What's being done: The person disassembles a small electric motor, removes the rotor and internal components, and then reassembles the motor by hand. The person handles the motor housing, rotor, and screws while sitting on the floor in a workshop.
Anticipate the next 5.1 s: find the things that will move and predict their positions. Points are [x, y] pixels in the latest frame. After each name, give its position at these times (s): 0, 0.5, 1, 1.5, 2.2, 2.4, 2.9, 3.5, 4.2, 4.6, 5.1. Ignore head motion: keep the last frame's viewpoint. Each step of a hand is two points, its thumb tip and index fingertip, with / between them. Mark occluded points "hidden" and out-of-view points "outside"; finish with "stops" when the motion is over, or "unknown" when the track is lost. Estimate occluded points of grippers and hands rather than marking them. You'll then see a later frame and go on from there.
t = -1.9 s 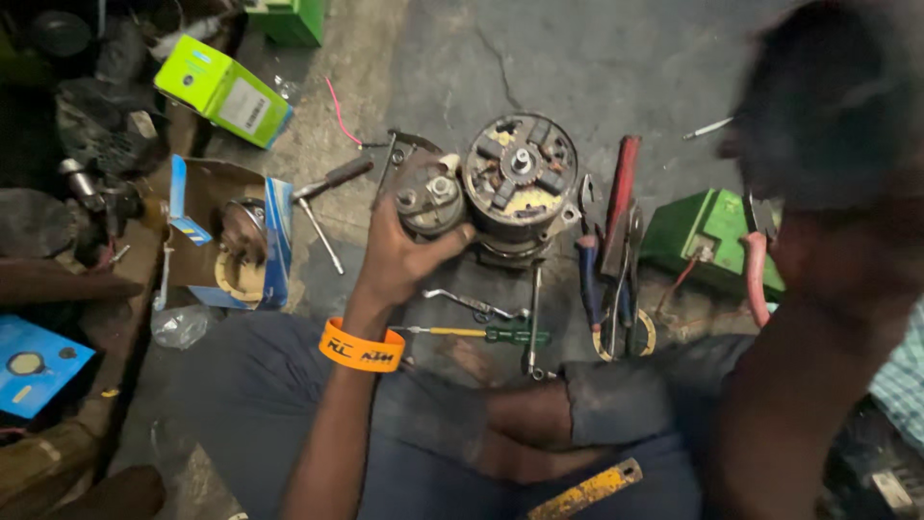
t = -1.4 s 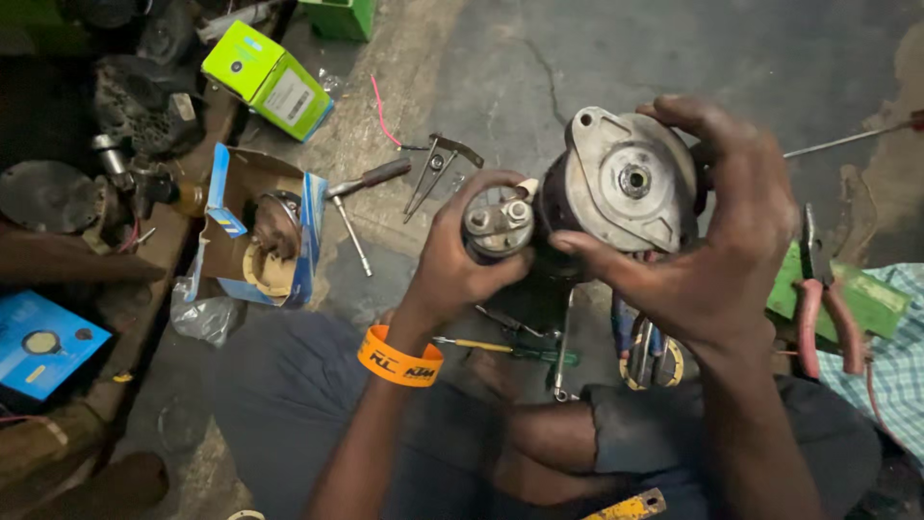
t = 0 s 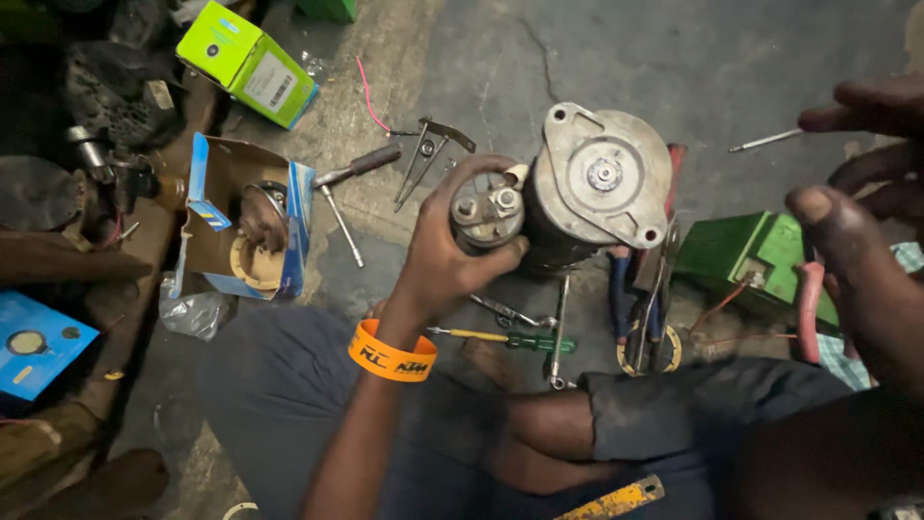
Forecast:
dark starter motor body with solenoid: [552, 214] [539, 218] [541, 224] [520, 215] [508, 203] [519, 213] [539, 225] [543, 228] [538, 246] [551, 260] [573, 257]
silver motor end cap: [603, 175] [592, 181] [548, 201] [503, 190] [483, 173] [507, 193] [573, 141] [592, 192] [571, 218] [600, 246] [592, 225]
left hand: [521, 247]/[510, 173] [520, 248]/[508, 171] [526, 251]/[514, 176] [543, 242]/[523, 167] [550, 225]/[530, 154] [554, 229]/[536, 151] [537, 239]/[522, 164] [529, 238]/[488, 141] [653, 156]/[575, 160] [672, 156]/[608, 165] [748, 122]/[675, 99]
right hand: [761, 208]/[830, 100] [587, 276]/[601, 134] [563, 281]/[549, 155] [563, 165]/[536, 105] [553, 151]/[536, 95] [553, 148]/[540, 72] [625, 97]/[623, 66] outside/[855, 149] [638, 304]/[621, 277] [627, 300]/[614, 276] [620, 294]/[610, 270]

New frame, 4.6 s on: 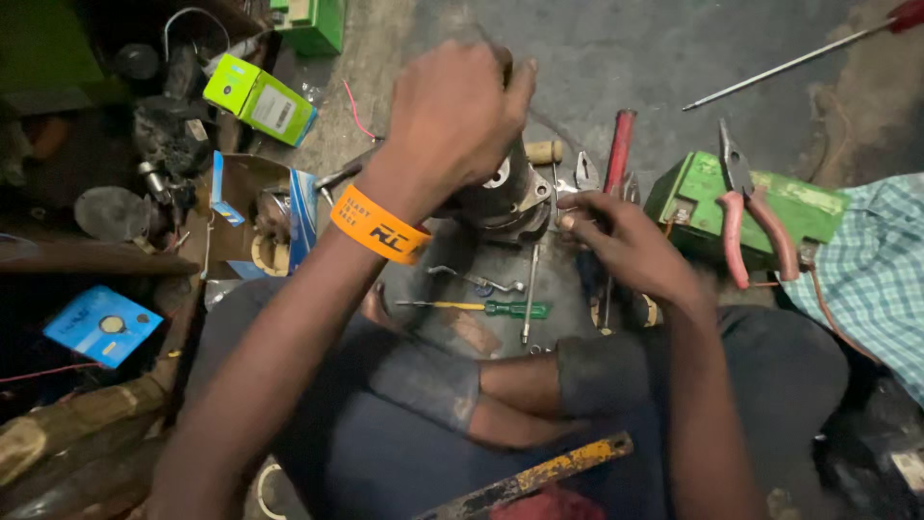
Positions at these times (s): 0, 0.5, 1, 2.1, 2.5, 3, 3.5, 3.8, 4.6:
dark starter motor body with solenoid: [469, 185] [479, 175] [447, 161] [433, 153] [436, 155] [433, 160] [470, 152] [480, 156] [412, 217]
silver motor end cap: [484, 152] [471, 134] [457, 115] [470, 120] [473, 119] [468, 119] [506, 112] [520, 124] [453, 190]
left hand: [530, 64]/[496, 90] [570, 16]/[537, 21] outside [432, 145]/[423, 72] [433, 146]/[428, 78] [426, 146]/[420, 73] [431, 135]/[411, 110] [443, 143]/[421, 133] [373, 221]/[350, 205]
right hand: [565, 223]/[560, 208] [562, 220]/[560, 205] [563, 222]/[560, 205] [564, 236]/[560, 241] [565, 234]/[557, 239] [578, 186]/[592, 135] [479, 208]/[483, 128] [492, 206]/[501, 134] [429, 272]/[439, 187]

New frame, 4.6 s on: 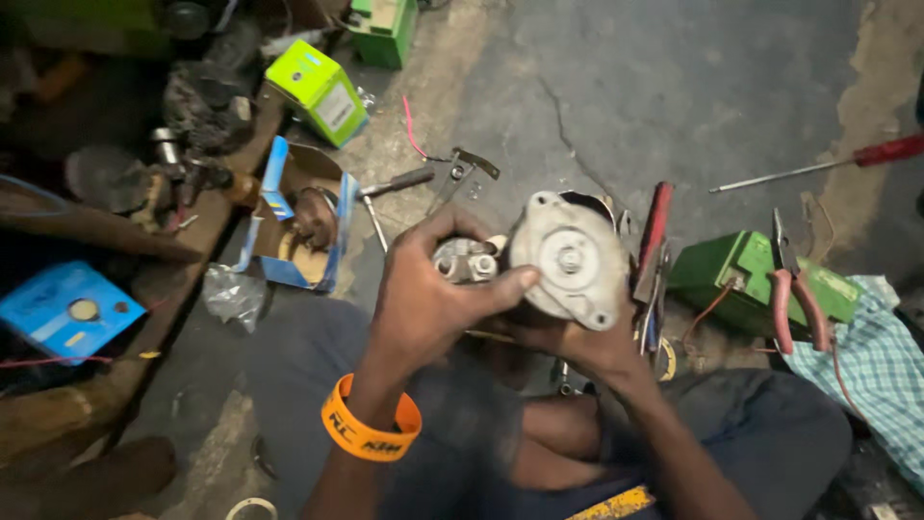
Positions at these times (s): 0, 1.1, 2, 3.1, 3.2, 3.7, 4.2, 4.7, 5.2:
dark starter motor body with solenoid: [517, 274] [472, 276] [474, 284] [474, 278] [474, 278] [479, 283] [477, 270] stops
silver motor end cap: [570, 260] [496, 260] [496, 264] [493, 261] [493, 260] [492, 264] [494, 261] [497, 265] [502, 263]
left hand: [526, 284]/[488, 258] [472, 270]/[454, 254] [489, 287]/[478, 233] [493, 289]/[473, 236] [493, 290]/[474, 236] [490, 289]/[475, 236] [493, 285]/[472, 232] [494, 290]/[477, 235] [500, 290]/[479, 233]
right hand: [517, 330]/[541, 249] [470, 307]/[487, 244] [474, 311]/[484, 248] [471, 313]/[479, 250] [468, 319]/[479, 244] [526, 317]/[518, 250] [548, 197]/[546, 181] [498, 186]/[500, 185] [489, 191]/[492, 190]

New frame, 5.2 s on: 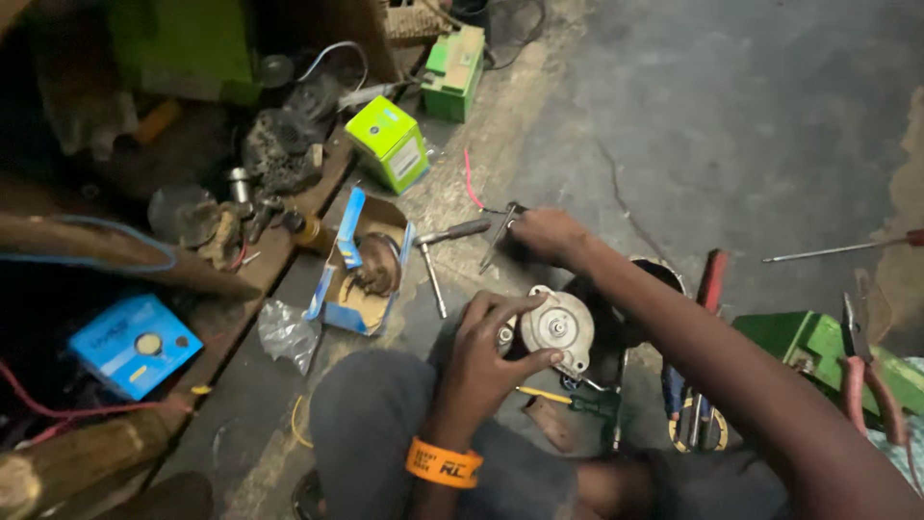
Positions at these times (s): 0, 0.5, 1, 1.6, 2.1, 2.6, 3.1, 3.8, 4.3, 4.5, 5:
silver motor end cap: [557, 329] [556, 328] [559, 326] [554, 331] [557, 325] [560, 328] [560, 327] [558, 327] [556, 316] [551, 313] [551, 309]
left hand: [557, 360]/[539, 299] [556, 358]/[537, 297] [557, 358]/[540, 296] [553, 361]/[536, 298] [554, 359]/[538, 299] [558, 359]/[539, 299] [558, 357]/[541, 299] [550, 356]/[539, 300] [549, 343]/[537, 289] [547, 340]/[536, 287] [545, 333]/[534, 282]
right hand: [526, 239]/[529, 238] [532, 241]/[531, 237] [535, 241]/[537, 239] [534, 237]/[534, 235] [548, 215]/[543, 210] [525, 235]/[529, 233] [525, 248]/[525, 233] [841, 489]/[871, 470] outside outside outside

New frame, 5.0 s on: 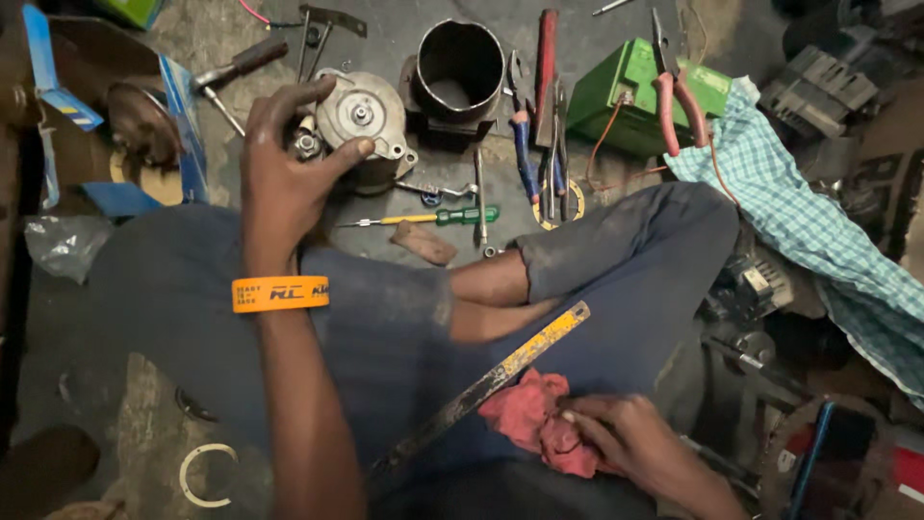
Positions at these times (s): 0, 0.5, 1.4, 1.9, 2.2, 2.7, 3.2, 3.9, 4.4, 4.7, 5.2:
dark starter motor body with solenoid: [358, 150] [349, 156] [360, 170] [351, 166] [356, 170] [361, 158] [360, 159] [334, 154] stops
silver motor end cap: [362, 114] [358, 115] [365, 120] [355, 117] [360, 121] [367, 113] [365, 114] [348, 125] [347, 125] [341, 127] [338, 124]
red rag: [546, 422] [546, 424] [549, 424] [542, 410] [527, 399] [555, 397] stops
small metal washer: hidden hidden hidden hidden hidden [580, 409] hidden hidden [354, 123] [340, 124] [349, 123]
right hand: [578, 421]/[567, 418] [559, 436]/[561, 426] [549, 419]/[540, 403] [539, 420]/[537, 401] [549, 431]/[534, 393] [596, 404]/[564, 393] [554, 400]/[545, 394] [393, 117]/[378, 109] [354, 113]/[355, 106] [367, 121]/[343, 103] [355, 136]/[348, 115]

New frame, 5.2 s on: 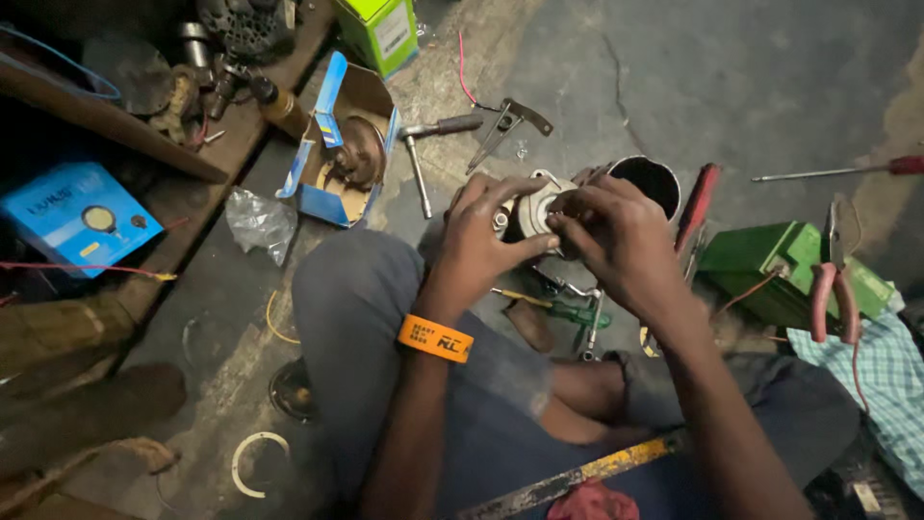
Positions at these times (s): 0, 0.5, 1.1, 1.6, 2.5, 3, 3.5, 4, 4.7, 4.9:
silver motor end cap: [544, 211] [558, 215] [561, 232] stops
right hand: [558, 227]/[559, 210] [609, 502]/[591, 480] [625, 324]/[614, 308] [524, 156]/[530, 152] [537, 160]/[538, 157] [554, 146]/[550, 145] [546, 147]/[550, 148] [609, 131]/[613, 130] [638, 126]/[637, 119] [649, 134]/[626, 113]

